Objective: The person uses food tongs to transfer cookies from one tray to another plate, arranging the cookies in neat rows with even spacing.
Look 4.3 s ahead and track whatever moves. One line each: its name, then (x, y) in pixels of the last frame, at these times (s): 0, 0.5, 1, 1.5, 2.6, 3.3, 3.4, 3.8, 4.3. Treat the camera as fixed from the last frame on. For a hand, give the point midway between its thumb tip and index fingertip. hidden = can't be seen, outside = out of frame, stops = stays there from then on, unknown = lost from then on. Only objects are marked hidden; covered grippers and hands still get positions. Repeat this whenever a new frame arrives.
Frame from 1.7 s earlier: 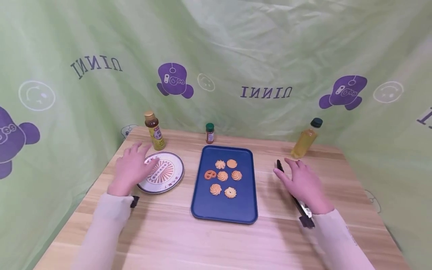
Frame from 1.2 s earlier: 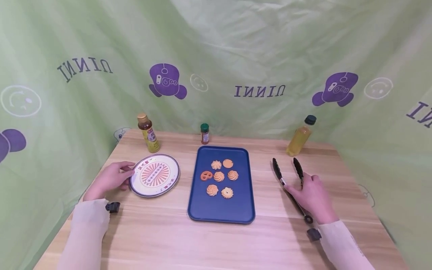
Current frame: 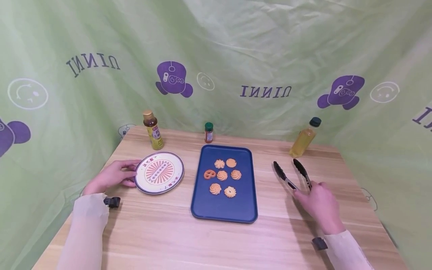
black and steel food tongs: (298, 187) (291, 180) (274, 171) (255, 169) (243, 169) (240, 167) (239, 167) (233, 165) (197, 162)
flower-shaped ridged cookie: (219, 164) (219, 164) (219, 164) (219, 164) (219, 164) (219, 161) (219, 161) (213, 159) (176, 157)
right hand: (304, 190) (296, 182) (277, 175) (261, 172) (248, 176) (247, 175) (246, 175) (239, 172) (204, 170)

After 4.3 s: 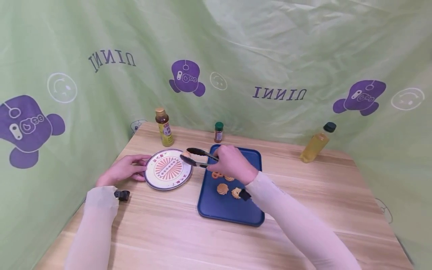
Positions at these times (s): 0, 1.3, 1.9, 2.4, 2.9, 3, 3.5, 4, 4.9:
black and steel food tongs: (207, 160) (186, 163) (216, 171) (250, 173) (258, 173) (258, 173) (257, 174) (257, 173) (245, 168)
flower-shaped ridged cookie: (186, 155) (165, 158) stops
flat round cookie: (240, 164) (240, 164) (240, 164) (240, 164) (240, 164) (240, 164) (239, 164) (239, 163) (227, 160)
right hand: (212, 169) (192, 171) (222, 177) (255, 180) (263, 182) (263, 182) (263, 182) (262, 181) (251, 178)

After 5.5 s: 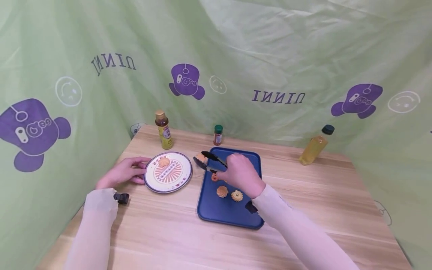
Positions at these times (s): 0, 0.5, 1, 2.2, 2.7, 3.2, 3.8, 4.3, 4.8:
black and steel food tongs: (218, 167) (193, 167) (191, 167) (204, 170) (222, 177) (237, 186) stops
flat round cookie: (200, 158) (177, 162) stops
right hand: (223, 176) (199, 177) (196, 177) (210, 179) (230, 184) (245, 192) stops

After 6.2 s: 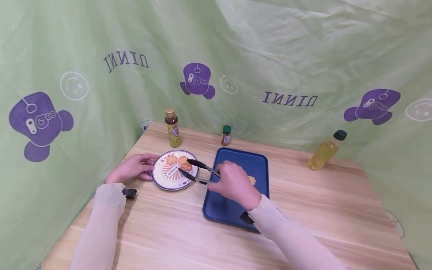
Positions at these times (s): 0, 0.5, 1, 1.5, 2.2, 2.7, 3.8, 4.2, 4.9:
black and steel food tongs: (206, 175) (183, 174) (182, 174) (181, 175) (195, 177) (223, 180) (260, 193) stops
pretzel-shaped cookie: (186, 167) (164, 167) stops
right hand: (213, 183) (188, 183) (185, 181) (186, 183) (202, 185) (231, 188) (266, 200) stops

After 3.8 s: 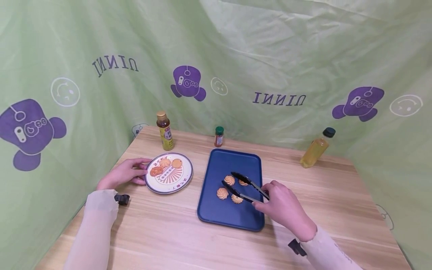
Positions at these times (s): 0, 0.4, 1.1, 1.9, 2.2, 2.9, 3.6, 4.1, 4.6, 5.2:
black and steel food tongs: (253, 192) (253, 192) (254, 192) (249, 190) (243, 187) (215, 187) (190, 179) (186, 179) (187, 179) (202, 180)
swirled butter cookie: (229, 180) (229, 180) (230, 180) (225, 178) (218, 176) (192, 176) (170, 173) stops
right hand: (259, 199) (259, 199) (258, 200) (254, 195) (248, 193) (220, 192) (196, 187) (193, 187) (194, 187) (208, 186)

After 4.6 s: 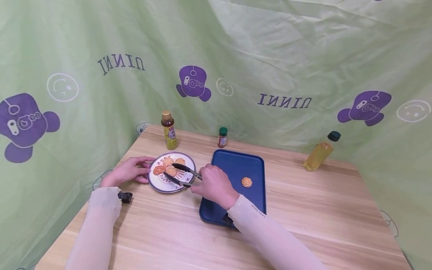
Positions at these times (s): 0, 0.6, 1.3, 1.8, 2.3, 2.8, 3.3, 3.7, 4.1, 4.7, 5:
black and steel food tongs: (190, 178) (205, 180) (243, 181) (266, 192) (272, 197) (273, 199) (272, 199) (272, 198) (263, 194) (234, 189) (218, 185)
swirled butter cookie: (246, 181) (246, 181) (246, 181) (246, 181) (246, 181) (246, 181) (247, 183) (246, 181) (238, 177) (209, 173) (193, 172)
right hand: (197, 187) (211, 186) (248, 187) (272, 199) (278, 207) (279, 208) (278, 209) (277, 207) (268, 201) (240, 194) (224, 191)

